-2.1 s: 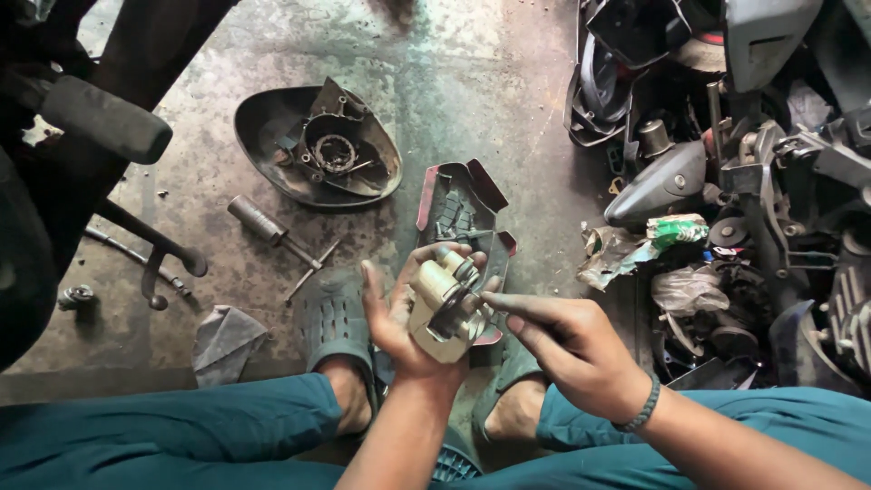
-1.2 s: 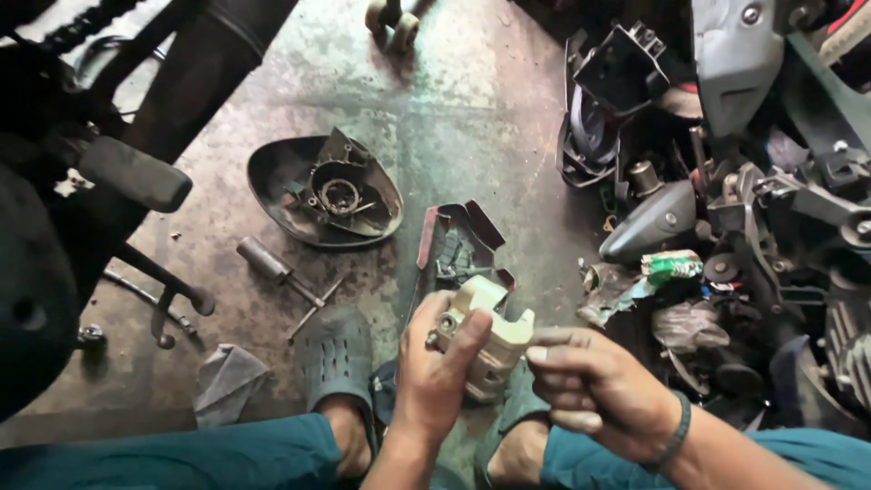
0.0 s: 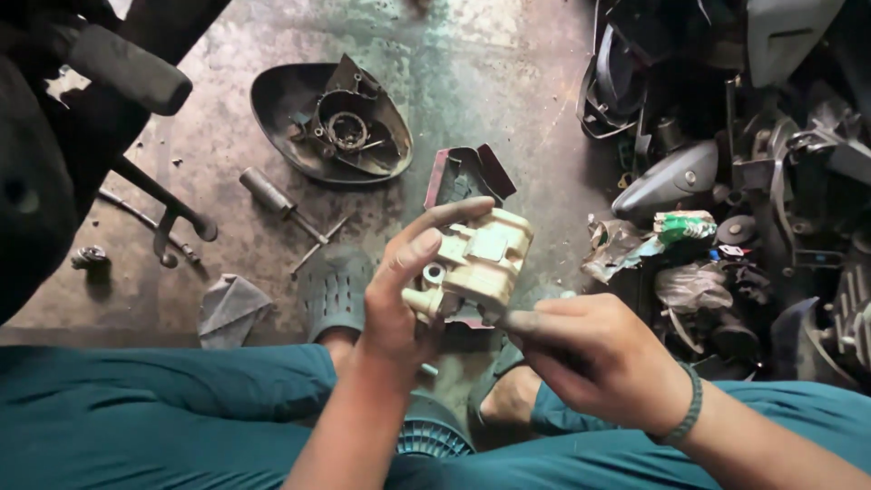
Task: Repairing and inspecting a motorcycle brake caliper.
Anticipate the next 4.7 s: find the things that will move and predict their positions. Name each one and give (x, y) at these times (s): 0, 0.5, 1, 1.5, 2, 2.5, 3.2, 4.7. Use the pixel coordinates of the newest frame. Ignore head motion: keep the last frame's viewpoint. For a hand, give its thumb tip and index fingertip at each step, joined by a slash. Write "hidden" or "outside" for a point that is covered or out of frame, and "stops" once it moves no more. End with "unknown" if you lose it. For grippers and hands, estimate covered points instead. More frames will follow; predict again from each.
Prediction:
cream-coloured brake caliper: (476, 265) (478, 257) (468, 263) (465, 267) (463, 271) (453, 272) stops
thin metal pick with white end: (522, 307) (521, 292) (563, 280) (560, 283) hidden hidden hidden hidden
left hand: (424, 238)/(480, 202) (426, 225)/(484, 206) (417, 216)/(483, 237) (419, 225)/(467, 233) (432, 241)/(462, 240) (406, 260)/(455, 233) (387, 286)/(450, 226) (400, 242)/(462, 231)
right hand: (524, 348)/(503, 322) (544, 300)/(510, 290) (513, 319)/(481, 290) (513, 322)/(488, 294) (496, 318)/(481, 303) (485, 330)/(470, 315) (474, 331)/(504, 367) (498, 332)/(457, 314)

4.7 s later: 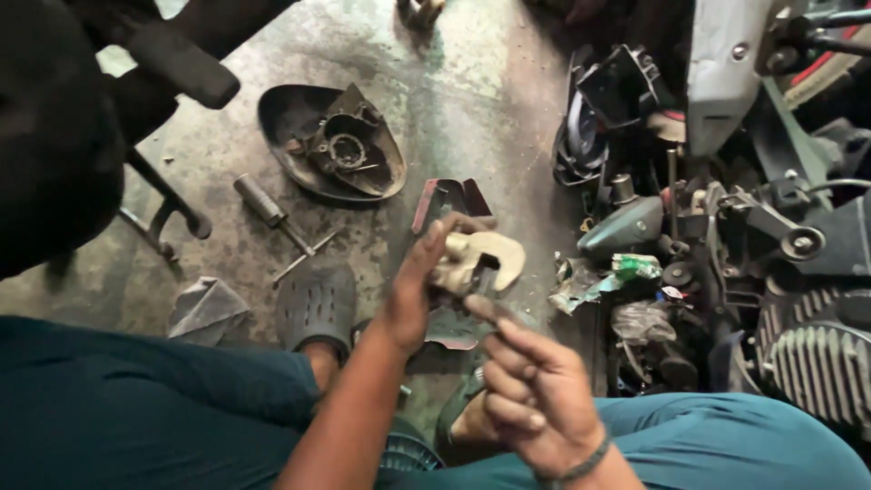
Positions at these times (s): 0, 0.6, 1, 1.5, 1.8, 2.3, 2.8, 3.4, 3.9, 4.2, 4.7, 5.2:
cream-coloured brake caliper: (478, 264) (477, 267) (518, 266) (493, 266) (490, 265) (490, 261) (480, 261) (470, 253) (489, 261) (476, 258) stops
thin metal pick with white end: hidden hidden (567, 256) hidden hidden hidden hidden hidden hidden hidden hidden (516, 265)
left hand: (435, 223)/(486, 225) (480, 228)/(488, 242) (502, 278)/(522, 202) (461, 212)/(509, 213) (464, 212)/(506, 217) (465, 209)/(500, 218) (452, 204)/(495, 217) (434, 200)/(484, 208) (467, 209)/(500, 214) (453, 203)/(483, 217) (448, 207)/(478, 223) (454, 212)/(479, 222)
right hand: (509, 325)/(469, 304) (515, 300)/(501, 275) (596, 265)/(556, 256) (546, 284)/(526, 256) (541, 279)/(524, 250) (550, 278)/(524, 245) (537, 286)/(513, 244) (529, 281)/(502, 237) (540, 271)/(517, 246) (527, 282)/(507, 251) (528, 272)/(510, 243) (511, 274)/(504, 256)

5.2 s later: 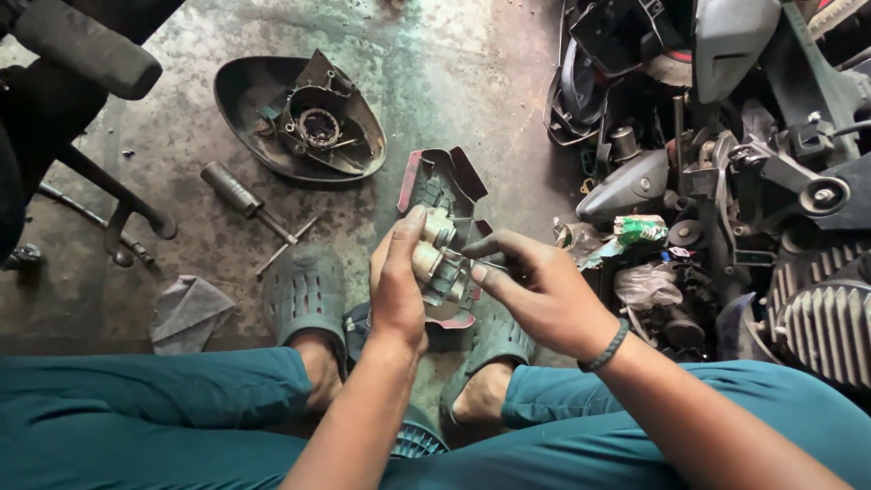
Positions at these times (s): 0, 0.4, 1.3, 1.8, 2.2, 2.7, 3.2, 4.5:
cream-coloured brake caliper: (442, 263) (448, 263) (443, 256) (440, 251) (433, 253) stops
thin metal pick with white end: (483, 264) (479, 262) (470, 243) (471, 234) (473, 240) hidden hidden (487, 258)
left hand: (410, 214)/(441, 220) (416, 218)/(444, 211) (403, 210)/(439, 213) (390, 212)/(429, 206) (387, 227)/(426, 202) (380, 218)/(429, 213) (380, 218)/(426, 207) (386, 219)/(430, 216)
right hand: (478, 274)/(470, 254) (488, 275)/(477, 254) (478, 247)/(479, 246) (487, 237)/(487, 229) (488, 243)/(489, 243) (494, 254)/(484, 233) (485, 281)/(474, 261) (495, 290)/(454, 257)

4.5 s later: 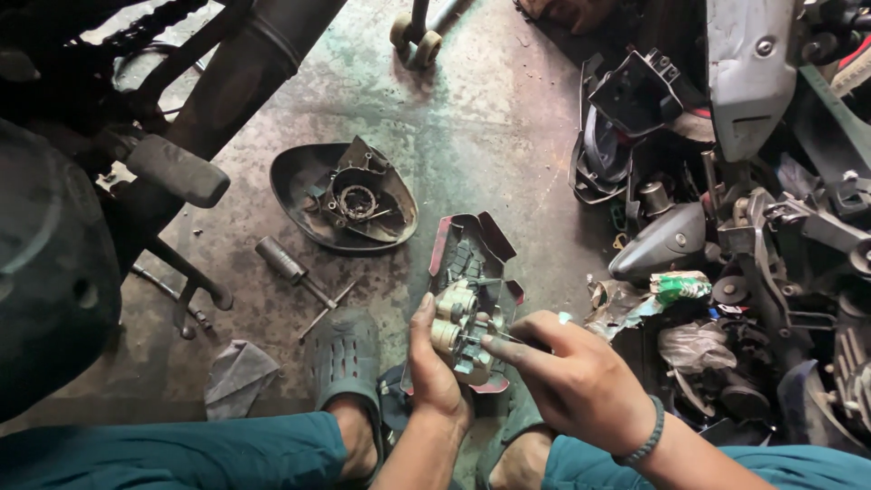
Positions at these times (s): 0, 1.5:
thin metal pick with white end: (516, 339) (536, 340)
right hand: (526, 369)/(485, 339) (496, 389)/(462, 345)

